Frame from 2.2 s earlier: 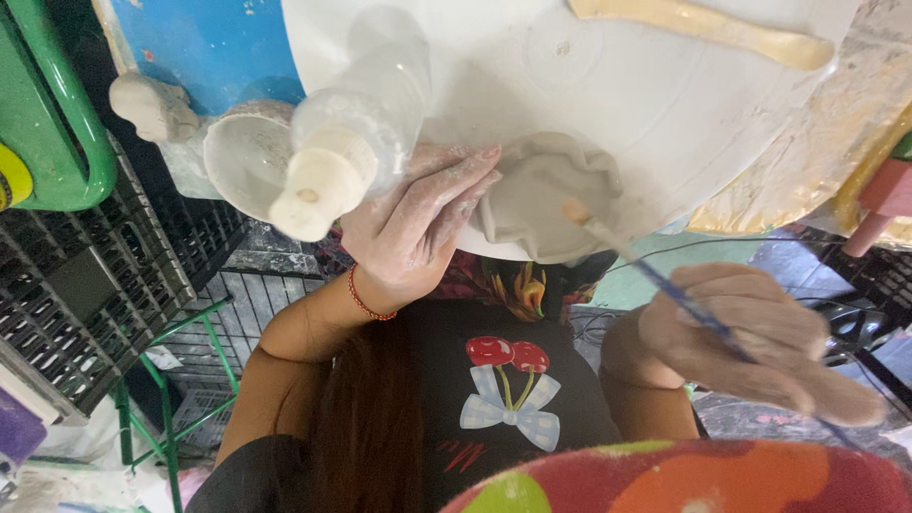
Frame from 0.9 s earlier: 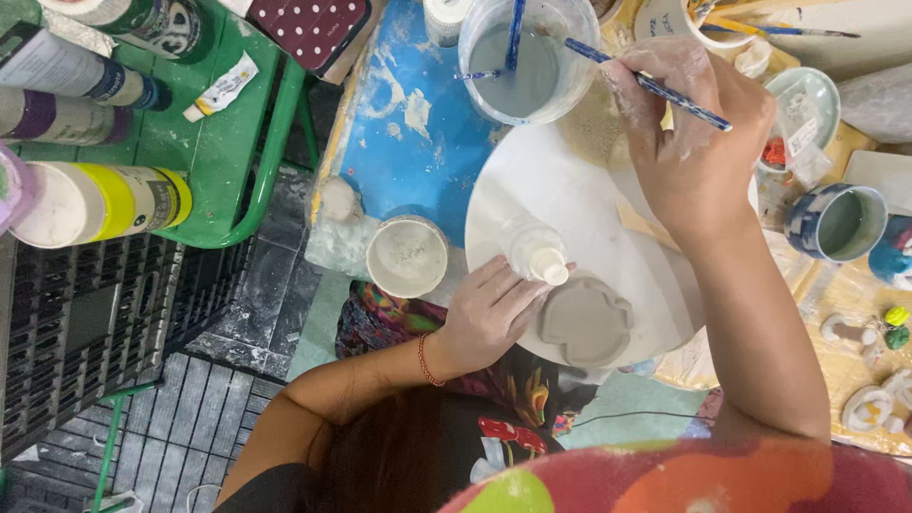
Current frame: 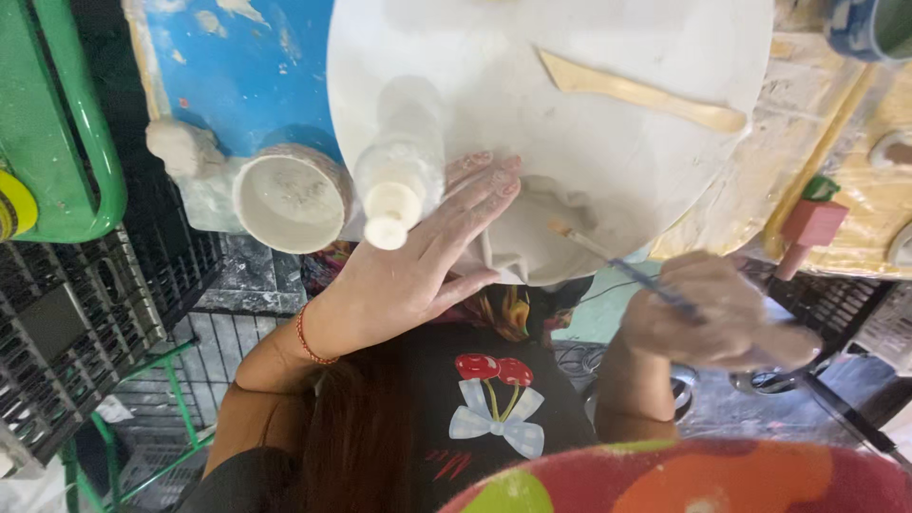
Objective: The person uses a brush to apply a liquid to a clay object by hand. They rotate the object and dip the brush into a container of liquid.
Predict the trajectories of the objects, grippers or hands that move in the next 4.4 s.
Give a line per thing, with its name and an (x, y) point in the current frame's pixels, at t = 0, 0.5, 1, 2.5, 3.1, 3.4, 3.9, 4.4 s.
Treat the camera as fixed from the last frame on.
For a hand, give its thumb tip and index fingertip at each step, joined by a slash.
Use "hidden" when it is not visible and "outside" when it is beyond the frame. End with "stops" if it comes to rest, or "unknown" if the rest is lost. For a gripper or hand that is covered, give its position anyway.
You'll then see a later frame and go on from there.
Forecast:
blue-handled paintbrush: (687, 309) (600, 319) (607, 314) (584, 335) (592, 336) (648, 303) (641, 330) (637, 337)
small grey clay dish: (542, 232) (546, 222) (546, 221) stops
left hand: (503, 289)/(515, 182) (504, 279)/(525, 188) (510, 274)/(524, 186) (523, 265)/(516, 171) (513, 274)/(524, 176) stops
right hand: (748, 330)/(766, 305) (590, 334)/(630, 351) (617, 324)/(637, 331) (575, 335)/(612, 340) (597, 353)/(646, 362) (665, 322)/(748, 326) (670, 367)/(695, 340) (692, 383)/(698, 351)

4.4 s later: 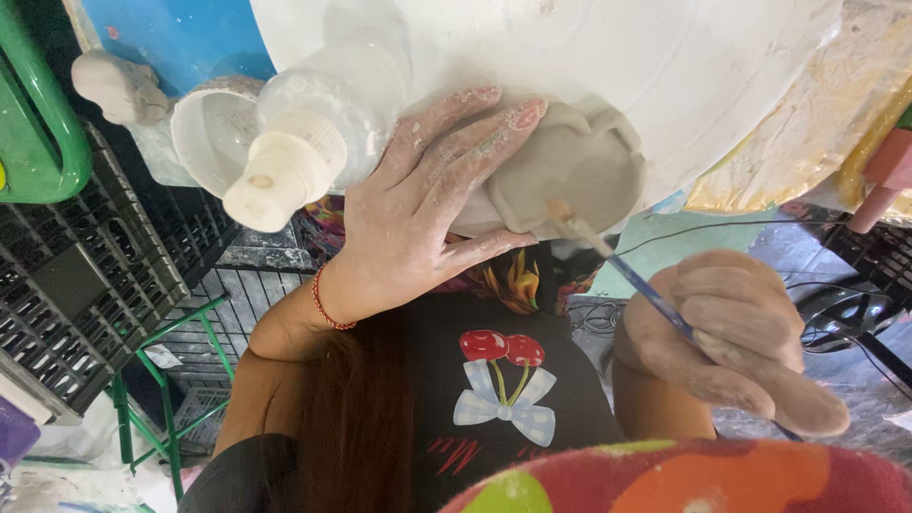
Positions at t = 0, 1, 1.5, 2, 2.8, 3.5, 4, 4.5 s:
blue-handled paintbrush: (675, 319) (726, 232) (753, 245) (865, 161) (764, 183) (735, 202) (738, 228) (738, 265)
small grey clay dish: (564, 170) (565, 164) (563, 160) (551, 163) (586, 171) (592, 167) (581, 138) (582, 131)
left hand: (525, 237)/(525, 118) (530, 227)/(519, 107) (531, 226)/(519, 102) (507, 227)/(519, 120) (524, 215)/(563, 142) (545, 227)/(556, 168) (542, 219)/(552, 89) (528, 193)/(535, 79)
right hand: (745, 380)/(755, 339) (779, 263)/(845, 260) (783, 247)/(855, 259) (906, 196)/(882, 167) (808, 192)/(776, 188) (778, 214)/(749, 197) (777, 235)/(762, 219) (713, 251)/(722, 230)

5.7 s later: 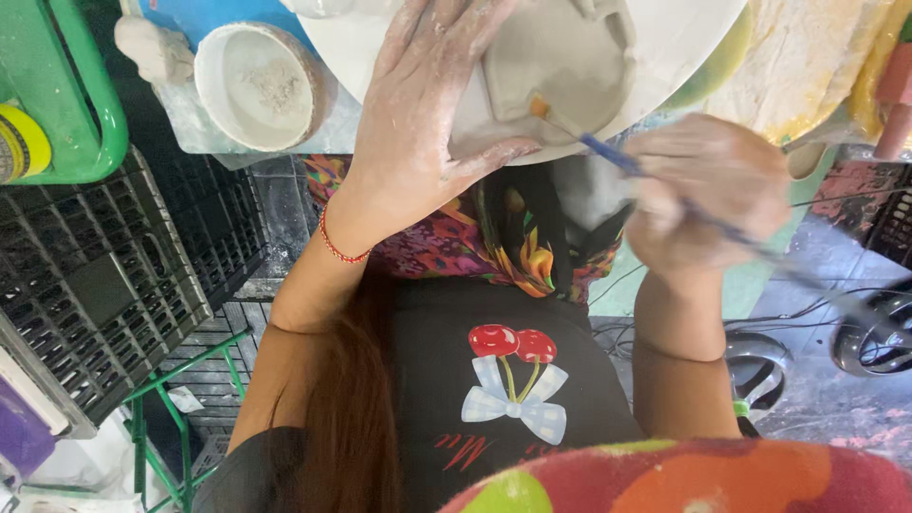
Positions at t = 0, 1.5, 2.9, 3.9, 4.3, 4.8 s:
blue-handled paintbrush: (705, 217) (744, 149) (660, 298) (746, 183) (724, 181) (634, 299)
left hand: (526, 147)/(505, 2) (519, 147)/(495, 12) (520, 145)/(497, 20) (518, 141)/(495, 24) (519, 137)/(492, 26) (515, 141)/(500, 18)
right hand: (667, 170)/(680, 169) (812, 122)/(806, 100) (630, 253)/(641, 226) (748, 183)/(752, 162) (730, 214)/(726, 196) (612, 321)/(628, 275)

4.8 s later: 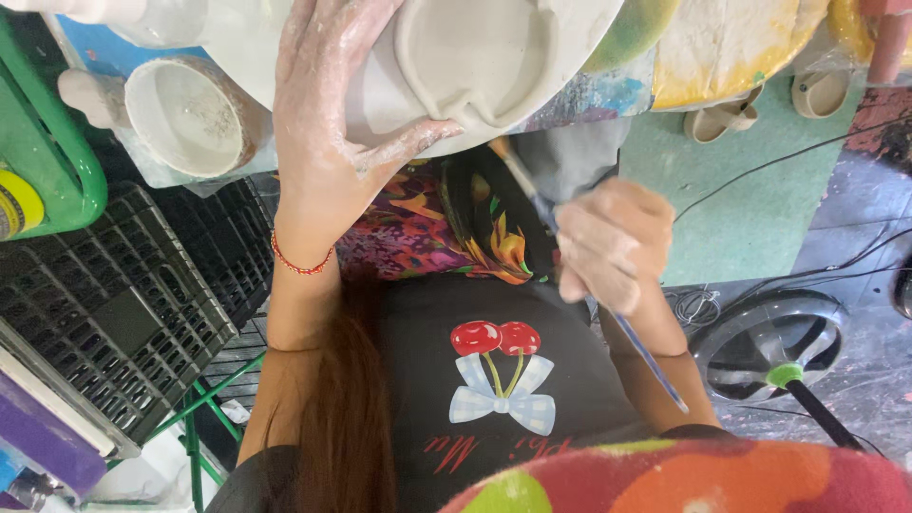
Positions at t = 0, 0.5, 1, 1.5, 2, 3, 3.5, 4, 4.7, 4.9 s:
blue-handled paintbrush: (591, 276) (657, 200) (574, 234) (651, 257) (660, 278) (581, 41) outside outside (733, 104) (746, 95)
right hand: (565, 303)/(588, 251) (673, 188)/(689, 165) (580, 265)/(596, 211) (596, 241)/(609, 194) (607, 248)/(606, 207) outside outside outside (679, 99)/(669, 45) (700, 99)/(681, 49)

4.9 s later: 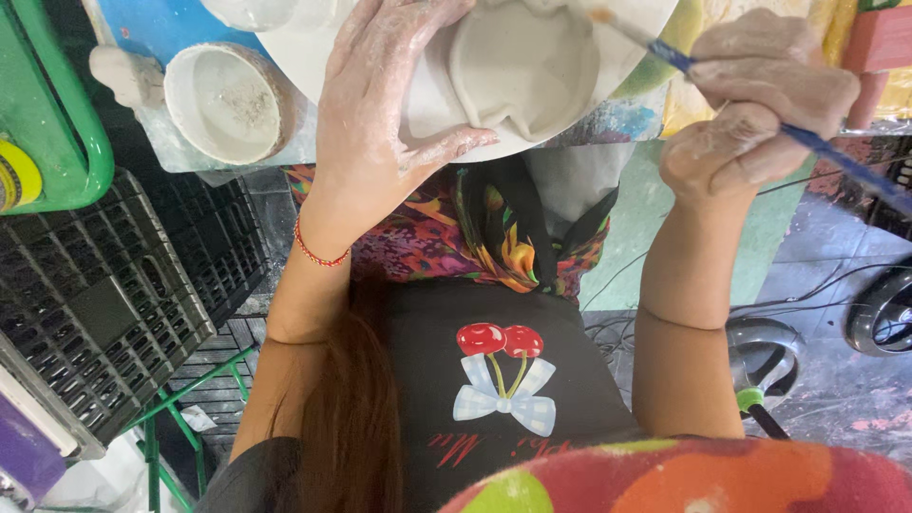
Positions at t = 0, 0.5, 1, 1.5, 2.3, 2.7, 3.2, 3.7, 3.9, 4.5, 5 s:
blue-handled paintbrush: (762, 117) (735, 145) (530, 160) (531, 154) (584, 171) (551, 160) (629, 205) (673, 159) (692, 145) (708, 130) (600, 162)
small grey clay dish: (523, 67) (522, 67) (524, 62) (511, 59) (503, 62) (498, 61) (505, 59) (509, 63) (509, 64) (519, 64) (523, 65)
left hand: (495, 134)/(451, 14) (493, 133)/(449, 10) (489, 132)/(431, 7) (483, 133)/(425, 9) (477, 134)/(410, 7) (477, 136)/(415, 6) (474, 137)/(419, 13) (466, 145)/(429, 24) (457, 151)/(435, 31) (473, 140)/(406, 14) (460, 150)/(384, 17)
right hand: (726, 116)/(702, 75) (694, 119)/(684, 81) (481, 138)/(513, 112) (493, 153)/(514, 112) (544, 177)/(554, 131) (521, 166)/(525, 120) (551, 181)/(548, 144) (664, 161)/(649, 126) (690, 141)/(663, 126) (758, 116)/(747, 84) (569, 154)/(581, 122)

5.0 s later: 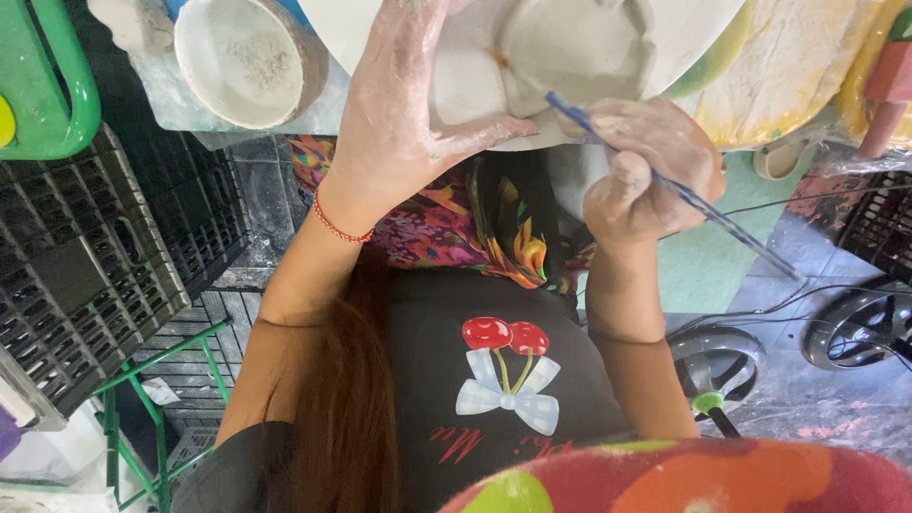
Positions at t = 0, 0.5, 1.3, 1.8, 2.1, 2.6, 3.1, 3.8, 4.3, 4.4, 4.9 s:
blue-handled paintbrush: (648, 171) (772, 135) (727, 176) (714, 174) (712, 176) (711, 170) (708, 168) (711, 159) (622, 188) (608, 208) (653, 193)
left hand: (491, 139)/outside (500, 85)/outside (496, 77)/(495, 1) (496, 73)/outside (499, 71)/outside (498, 81)/outside (494, 78)/outside (492, 68)/outside (480, 72)/outside (479, 68)/outside (470, 43)/outside
right hand: (622, 160)/(630, 127) (808, 163)/(894, 170) (721, 157)/(814, 181) (704, 158)/(808, 178) (703, 165)/(808, 184) (725, 154)/(816, 175) (715, 149)/(806, 168) (726, 138)/(816, 152) (591, 177)/(628, 177) (585, 199)/(603, 194) (640, 191)/(640, 168)

